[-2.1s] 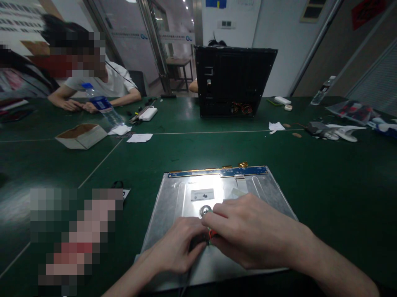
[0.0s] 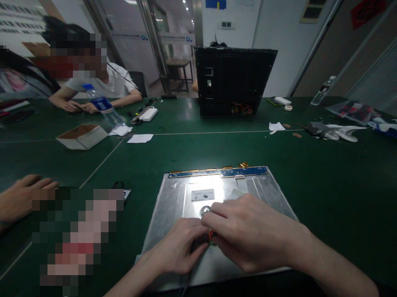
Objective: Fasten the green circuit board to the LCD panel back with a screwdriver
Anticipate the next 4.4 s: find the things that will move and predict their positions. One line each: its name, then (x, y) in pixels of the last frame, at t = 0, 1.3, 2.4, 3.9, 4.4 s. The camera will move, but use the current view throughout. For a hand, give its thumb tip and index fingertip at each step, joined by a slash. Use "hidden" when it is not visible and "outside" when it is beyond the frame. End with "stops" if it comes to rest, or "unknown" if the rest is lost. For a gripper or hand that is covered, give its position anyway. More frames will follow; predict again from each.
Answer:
right hand: (220, 243)/(212, 235) (223, 253)/(210, 237) (213, 245)/(213, 234) (224, 253)/(211, 239) (220, 250)/(213, 239)

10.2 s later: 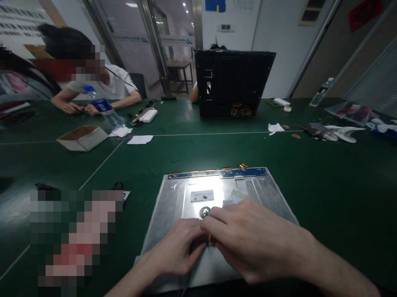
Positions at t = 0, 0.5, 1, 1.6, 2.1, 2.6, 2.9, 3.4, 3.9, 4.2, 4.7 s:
right hand: (223, 252)/(207, 237) (221, 256)/(208, 240) (212, 246)/(210, 236) (213, 243)/(209, 235) (221, 247)/(209, 237) (223, 249)/(211, 238) (214, 245)/(211, 234) (213, 244)/(211, 234) (215, 243)/(210, 235) (221, 250)/(212, 239) (214, 244)/(212, 237)

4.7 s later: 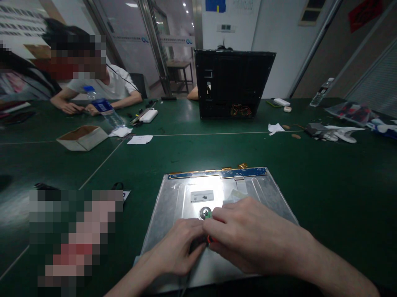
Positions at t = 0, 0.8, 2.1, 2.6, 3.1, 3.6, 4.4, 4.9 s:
red and green screwdriver: (210, 239) hidden (211, 243) (210, 245) hidden hidden (213, 229) hidden
right hand: (213, 244)/(211, 238) (219, 259)/(205, 248) (213, 260)/(205, 242) (215, 257)/(205, 240) (218, 256)/(205, 242) (217, 255)/(204, 243) (209, 267)/(202, 243) (214, 261)/(202, 243)

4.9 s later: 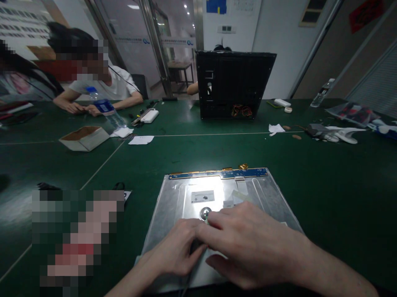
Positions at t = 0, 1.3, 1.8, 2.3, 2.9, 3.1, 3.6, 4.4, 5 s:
right hand: (214, 261)/(203, 243) (206, 262)/(202, 239) (208, 267)/(204, 243) (210, 267)/(203, 245) (204, 270)/(203, 244) (215, 256)/(203, 241) (219, 256)/(202, 242) (212, 257)/(205, 241) (218, 259)/(207, 245)

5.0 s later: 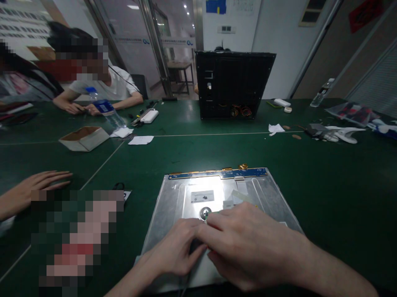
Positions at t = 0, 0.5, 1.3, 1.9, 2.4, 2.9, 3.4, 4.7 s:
right hand: (217, 258)/(206, 245) (219, 259)/(205, 246) (211, 255)/(206, 242) (211, 253)/(202, 243) (208, 257)/(203, 240) (208, 255)/(204, 241) (210, 251)/(205, 239) (209, 263)/(205, 240)

